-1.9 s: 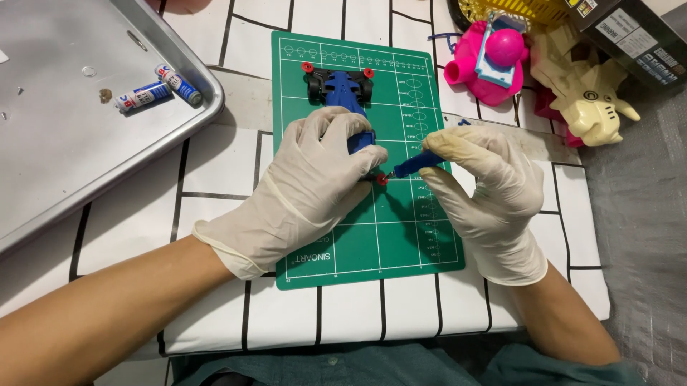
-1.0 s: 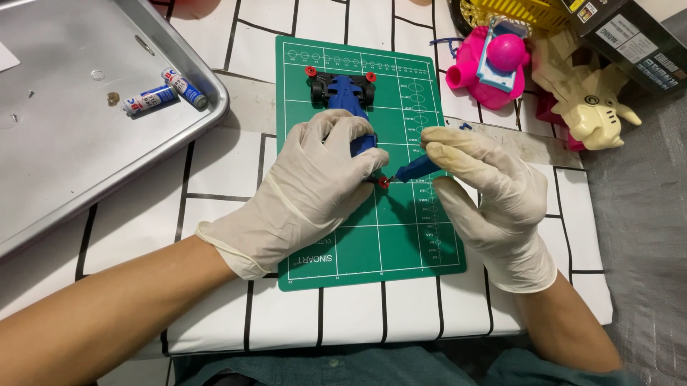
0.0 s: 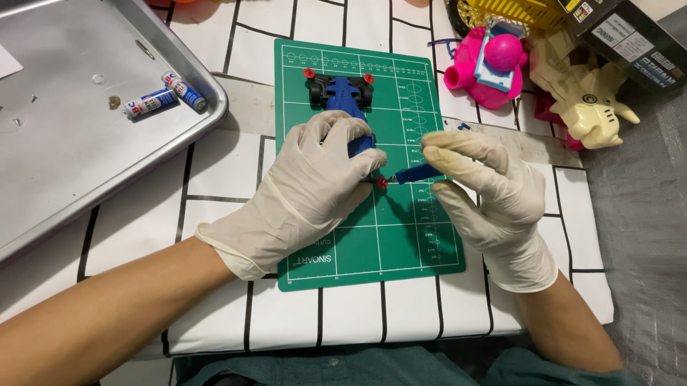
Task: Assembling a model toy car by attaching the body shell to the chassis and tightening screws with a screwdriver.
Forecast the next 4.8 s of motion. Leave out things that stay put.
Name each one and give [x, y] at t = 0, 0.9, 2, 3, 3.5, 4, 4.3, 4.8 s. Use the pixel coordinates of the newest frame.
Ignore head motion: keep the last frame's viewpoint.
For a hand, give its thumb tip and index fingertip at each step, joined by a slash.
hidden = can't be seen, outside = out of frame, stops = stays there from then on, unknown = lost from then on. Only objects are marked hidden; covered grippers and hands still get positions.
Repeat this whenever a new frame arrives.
blue-handled screwdriver: [420, 173] [415, 175] [420, 177] [444, 171] [461, 165] [472, 159] [469, 172] [419, 200]
small silver screw: [33, 99] [33, 99] [33, 99] [33, 99] hidden hidden hidden [349, 182]
left hand: [362, 177]/[376, 155] [361, 176]/[376, 154] [365, 179]/[376, 156] [28, 73]/[21, 68] [30, 104]/[37, 102] [116, 96]/[124, 99] [343, 167]/[347, 178] [338, 172]/[337, 187]
right hand: [434, 180]/[434, 153] [430, 163]/[430, 163] [423, 184]/[434, 157] [448, 167]/[471, 149] [471, 163]/[498, 143] [491, 155]/[519, 132] [494, 182]/[525, 156] [434, 216]/[458, 205]

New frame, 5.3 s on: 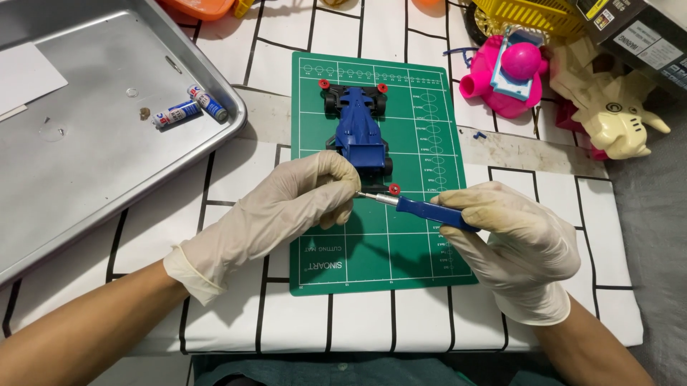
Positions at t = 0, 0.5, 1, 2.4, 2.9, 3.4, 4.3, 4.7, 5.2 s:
blue-handled screwdriver: [425, 210] [427, 206] [425, 210] [426, 210] [424, 210] [430, 209] [362, 172] [334, 175] [335, 177]
small silver screw: [357, 194] [358, 194] [359, 194] [362, 205] [362, 206] [365, 207] [309, 200] [295, 201] [299, 200]
left hand: [350, 186]/[351, 198] [351, 187]/[349, 197] [352, 191]/[347, 199] [353, 203]/[352, 212] [355, 202]/[352, 211] [356, 203]/[358, 207] [314, 212]/[309, 187] [319, 210]/[313, 187] [325, 209]/[316, 188]
right hand: [440, 224]/[465, 216] [445, 218]/[468, 210] [440, 223]/[467, 214] [438, 229]/[468, 197] [426, 228]/[454, 199] [436, 225]/[454, 194] [373, 167]/[371, 131] [338, 174]/[325, 141] [341, 176]/[327, 145]

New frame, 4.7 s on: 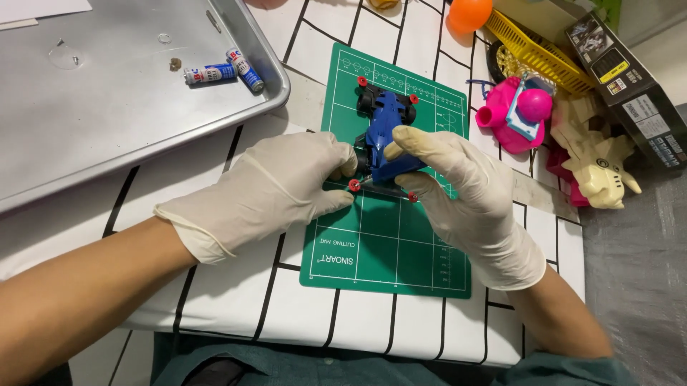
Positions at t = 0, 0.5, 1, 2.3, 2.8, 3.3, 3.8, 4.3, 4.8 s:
blue-handled screwdriver: [397, 167] [393, 169] [386, 174] [427, 155] [432, 158] [424, 164] [426, 166] [406, 172] [396, 175]
left hand: [348, 200]/[343, 177] [354, 200]/[347, 178] [354, 198]/[344, 186] [369, 185]/[368, 178] [369, 183]/[387, 150] [368, 182]/[386, 150] [372, 184]/[390, 153] [352, 174]/[354, 146] [357, 169]/[365, 138]
right hand: [397, 167]/[402, 132] [395, 170]/[399, 137] [385, 176]/[395, 151] [433, 158]/[463, 113] [435, 164]/[465, 124] [428, 163]/[449, 142] [417, 174]/[455, 143] [400, 175]/[418, 148] [391, 178]/[405, 153]

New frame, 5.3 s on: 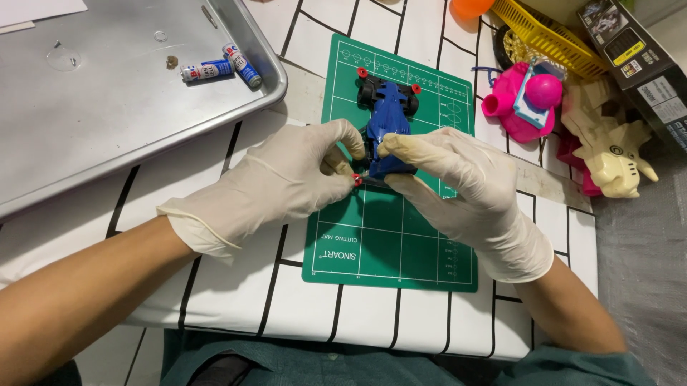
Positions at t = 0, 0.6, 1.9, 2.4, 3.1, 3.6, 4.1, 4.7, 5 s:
left hand: [344, 180]/[359, 162] [353, 189]/[357, 183] [351, 182]/[358, 181] [346, 181]/[357, 181] [345, 183]/[360, 183] stops
right hand: [385, 170]/[397, 141] [385, 170]/[398, 141] [389, 170]/[400, 152] [390, 162]/[390, 155] [390, 169]/[399, 155] [398, 162]/[400, 154] [404, 179]/[397, 150] [407, 169]/[395, 152] [406, 165]/[404, 148]

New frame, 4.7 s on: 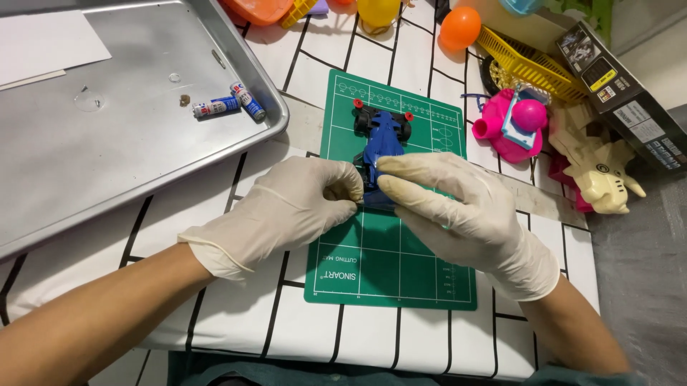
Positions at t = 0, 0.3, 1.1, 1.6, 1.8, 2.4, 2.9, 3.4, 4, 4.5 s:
blue-handled screwdriver: [379, 197] [380, 199] [382, 196] [385, 199] [383, 201] [392, 193] [430, 164] [431, 170] [403, 186] [399, 192]
right hand: [397, 195]/[385, 181] [396, 191]/[392, 177] [393, 191]/[389, 175] [389, 209]/[390, 178] [382, 206]/[388, 179] [384, 198]/[391, 159] [424, 176]/[442, 118] [423, 181]/[444, 125] [395, 198]/[402, 154] [393, 202]/[397, 160]

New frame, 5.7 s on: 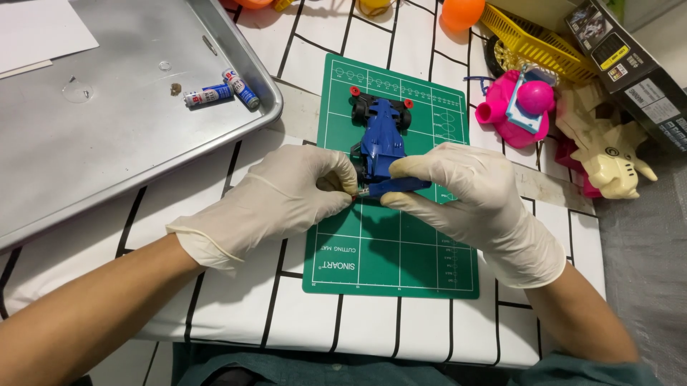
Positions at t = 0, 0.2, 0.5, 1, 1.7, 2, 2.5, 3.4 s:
blue-handled screwdriver: [394, 186] [395, 190] [403, 183] [482, 161] [499, 163] [513, 181] [475, 219] [461, 218]
small silver screw: [72, 79] [72, 79] [72, 79] hidden hidden hidden [416, 206] [414, 204]
left hand: [342, 198]/[352, 200] [342, 198]/[352, 200] [348, 197]/[358, 195] [64, 49]/[63, 48] [140, 89]/[142, 73] [383, 200]/[394, 180] [405, 219]/[411, 190] [407, 213]/[411, 190]
right hand: [380, 199]/[394, 167] [381, 208]/[399, 172] [397, 198]/[409, 165] [474, 170]/[490, 144] [487, 174]/[515, 143] [514, 191]/[535, 158] [470, 230]/[494, 209] [456, 227]/[476, 206]

